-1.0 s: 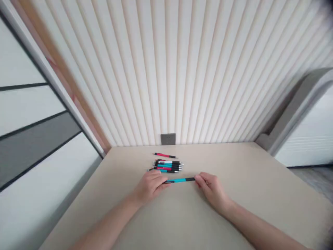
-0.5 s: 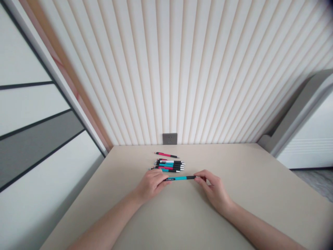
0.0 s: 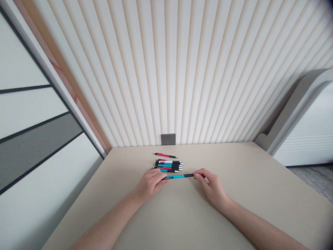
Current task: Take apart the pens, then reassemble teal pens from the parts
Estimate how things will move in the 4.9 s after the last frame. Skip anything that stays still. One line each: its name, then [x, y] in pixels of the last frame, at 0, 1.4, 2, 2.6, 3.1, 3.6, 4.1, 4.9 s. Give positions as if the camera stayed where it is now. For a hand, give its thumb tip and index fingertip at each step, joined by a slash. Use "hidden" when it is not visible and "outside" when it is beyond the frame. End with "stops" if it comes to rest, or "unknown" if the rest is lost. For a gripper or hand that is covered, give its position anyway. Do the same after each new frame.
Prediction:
left hand: [168, 182]/[167, 179] [166, 180]/[166, 179] [167, 179]/[167, 178] [166, 179]/[167, 178] [167, 183]/[167, 181] [165, 183]/[169, 178] [167, 185]/[164, 187] [169, 186]/[167, 183]
right hand: [196, 175]/[194, 179] [197, 175]/[193, 173] [199, 174]/[196, 174] [198, 173]/[195, 172] [195, 178]/[193, 175] [193, 178]/[189, 186] [195, 184]/[188, 182] [193, 186]/[185, 183]

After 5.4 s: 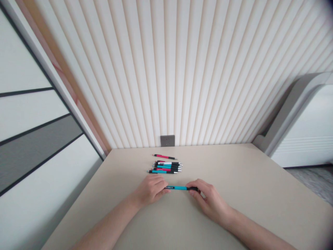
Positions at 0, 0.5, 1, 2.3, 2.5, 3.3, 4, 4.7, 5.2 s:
teal pen barrel: [178, 188] [178, 185] [177, 182] [173, 172] [175, 174] [177, 182] stops
left hand: [169, 192]/[167, 190] [170, 188]/[167, 187] [169, 183]/[167, 184] [164, 176]/[165, 176] [165, 178]/[166, 179] [167, 184]/[167, 182] [168, 186]/[167, 184] stops
right hand: [191, 191]/[186, 189] [189, 189]/[185, 188] [188, 184]/[186, 174] [196, 174]/[196, 172] [194, 175]/[194, 174] [194, 185]/[194, 184] [194, 183]/[188, 187] [192, 187]/[187, 188] [192, 188]/[188, 188]

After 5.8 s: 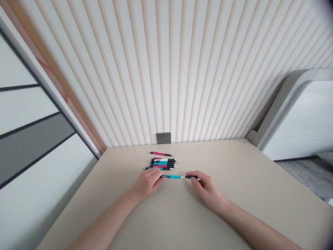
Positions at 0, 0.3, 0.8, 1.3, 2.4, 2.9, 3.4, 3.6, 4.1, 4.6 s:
teal pen barrel: [172, 177] [174, 178] [169, 179] [165, 179] hidden hidden hidden [155, 183] stops
black pen grip: [190, 177] [188, 179] [185, 183] [190, 179] [190, 183] [194, 177] [193, 171] [187, 182] [183, 187] [181, 188]
left hand: [164, 179]/[165, 177] [166, 182]/[168, 178] [172, 184]/[177, 180] [169, 182]/[171, 182] [172, 184]/[172, 186] [172, 181]/[170, 184] [172, 181]/[173, 178] [178, 187]/[179, 178] [176, 188]/[181, 184] [178, 193]/[178, 189]
right hand: [191, 178]/[185, 176] [190, 180]/[183, 178] [187, 187]/[181, 183] [190, 179]/[185, 178] [188, 184]/[185, 186] [192, 179]/[187, 177] [194, 173]/[192, 172] [188, 184]/[186, 180] [184, 192]/[182, 182] [197, 172]/[190, 169]

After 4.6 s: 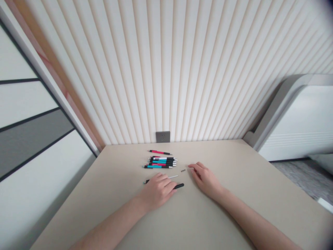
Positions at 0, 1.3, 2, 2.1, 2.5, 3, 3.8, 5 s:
teal pen barrel: [154, 180] [153, 180] [152, 180] [153, 181] [153, 180] [154, 179] [153, 180] [160, 183]
black pen grip: [179, 186] [177, 186] [176, 187] [177, 187] [177, 187] [178, 183] [180, 189] [194, 180]
white ink refill: [173, 176] [174, 177] [172, 177] [173, 179] [173, 177] [174, 176] [173, 177] [172, 185]
small metal spring: [183, 170] [183, 170] [171, 169] [172, 169] [201, 171] stops
left hand: [176, 191]/[176, 187] [175, 189]/[175, 187] [176, 189]/[173, 189] [176, 190]/[173, 189] [175, 189]/[173, 189] [173, 184]/[175, 182] [177, 193]/[170, 193] [161, 185]/[162, 185]
right hand: [194, 171]/[188, 168] [188, 160]/[185, 162] [176, 168]/[176, 170] [176, 167]/[176, 168] [203, 171]/[202, 173] [208, 174]/[205, 167] [186, 193]/[181, 190] [196, 182]/[195, 179]

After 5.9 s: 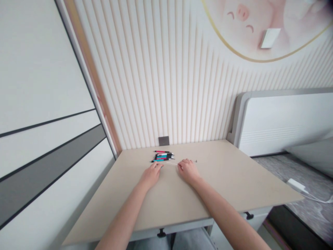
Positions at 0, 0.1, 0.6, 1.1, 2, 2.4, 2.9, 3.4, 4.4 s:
teal pen barrel: [161, 167] [161, 167] [170, 167] [177, 170] [170, 164] [175, 163] [176, 164] stops
white ink refill: [172, 164] [173, 164] [178, 170] stops
left hand: [159, 170]/[164, 166] [160, 169]/[163, 166] [171, 170]/[174, 165] [178, 171]/[180, 169] [170, 163]/[171, 160] [172, 167]/[174, 165] [172, 169]/[175, 167] [170, 167]/[170, 164] [164, 169]/[165, 168]
right hand: [180, 165]/[179, 168] [180, 166]/[181, 169] [187, 162]/[186, 160] [187, 164]/[186, 163] [174, 170]/[172, 169] [180, 161]/[179, 159] [180, 161]/[179, 157] [182, 160]/[183, 155] [179, 164]/[178, 162]

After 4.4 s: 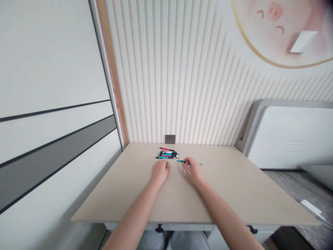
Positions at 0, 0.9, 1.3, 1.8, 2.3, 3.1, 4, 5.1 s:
teal pen barrel: [183, 162] [175, 168] stops
teal pen with black grip: [165, 158] [165, 158] [165, 158] [165, 158] [164, 158] [165, 158] [171, 159] [172, 163]
left hand: [168, 167]/[169, 166] [168, 167]/[168, 164] [168, 168]/[168, 164] [162, 162]/[164, 160] [163, 158]/[164, 159] [163, 163]/[164, 162] [163, 158]/[165, 156] [161, 163]/[163, 167]
right hand: [184, 164]/[183, 162] [174, 173]/[174, 173] [182, 162]/[181, 164] [181, 158]/[181, 160] [162, 162]/[161, 165] [174, 159]/[173, 159] [184, 159]/[181, 160] [185, 162]/[183, 170]

